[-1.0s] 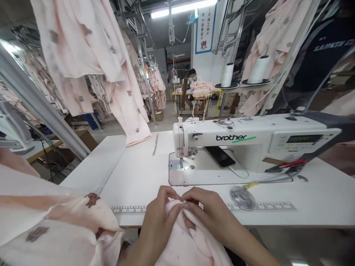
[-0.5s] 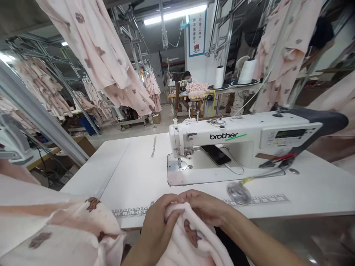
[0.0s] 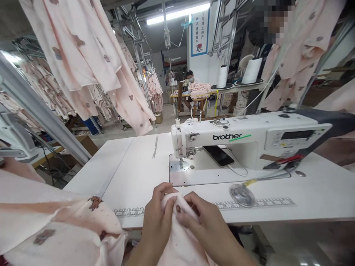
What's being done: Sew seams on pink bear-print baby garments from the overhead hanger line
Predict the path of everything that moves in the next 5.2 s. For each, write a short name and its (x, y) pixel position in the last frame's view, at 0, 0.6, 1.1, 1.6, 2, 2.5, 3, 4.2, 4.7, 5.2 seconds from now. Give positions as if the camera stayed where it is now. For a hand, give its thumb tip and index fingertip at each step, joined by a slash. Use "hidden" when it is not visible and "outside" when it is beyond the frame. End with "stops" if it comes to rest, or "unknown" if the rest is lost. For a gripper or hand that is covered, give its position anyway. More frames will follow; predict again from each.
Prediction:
pink bear-print garment: (180, 236) (183, 231) (181, 216) (181, 212) (183, 203) (182, 199) (181, 206) (183, 204) (182, 207) (185, 177)
left hand: (172, 195)/(169, 187) (179, 192)/(186, 185) (180, 169)/(180, 174) (179, 165)/(181, 168) (178, 164)/(180, 166) (178, 163)/(179, 164) (177, 163)/(178, 165) (177, 162)/(179, 161) (177, 164)/(179, 163) (179, 162)/(180, 160)
right hand: (182, 207)/(184, 210) (188, 195)/(184, 203) (187, 169)/(188, 173) (189, 167)/(190, 169) (189, 166)/(190, 170) (189, 165)/(190, 170) (189, 163)/(189, 167) (189, 160)/(189, 167) (191, 160)/(190, 166) (188, 165)/(187, 165)

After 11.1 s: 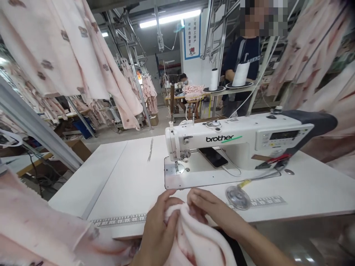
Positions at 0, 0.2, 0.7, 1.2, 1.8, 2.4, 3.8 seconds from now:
pink bear-print garment: (197, 242) (183, 242) (180, 230) (179, 219) (181, 214) stops
left hand: (175, 209)/(175, 192) (172, 202)/(172, 187) (176, 187)/(178, 188) (174, 171)/(175, 173) (173, 168)/(174, 169) (173, 167)/(174, 169) (173, 164)/(174, 163)
right hand: (188, 202)/(193, 212) (185, 213)/(187, 213) (184, 187)/(185, 194) (184, 171)/(185, 173) (184, 167)/(185, 171) (184, 167)/(185, 170) (186, 161)/(187, 162)

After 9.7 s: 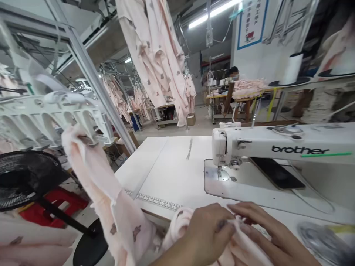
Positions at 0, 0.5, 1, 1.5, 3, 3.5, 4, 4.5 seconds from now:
pink bear-print garment: (222, 248) outside (235, 261) (223, 239) (219, 215) (222, 206) (222, 217) (223, 227)
left hand: (228, 228)/(237, 228) (221, 231)/(228, 211) (220, 222)/(221, 201) (215, 202)/(214, 190) (217, 172)/(219, 174) (216, 170)/(218, 172) (215, 169)/(218, 171) (215, 168)/(217, 167)

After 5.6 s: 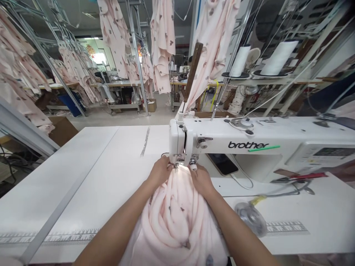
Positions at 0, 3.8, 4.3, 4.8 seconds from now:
pink bear-print garment: hidden hidden outside (180, 259)

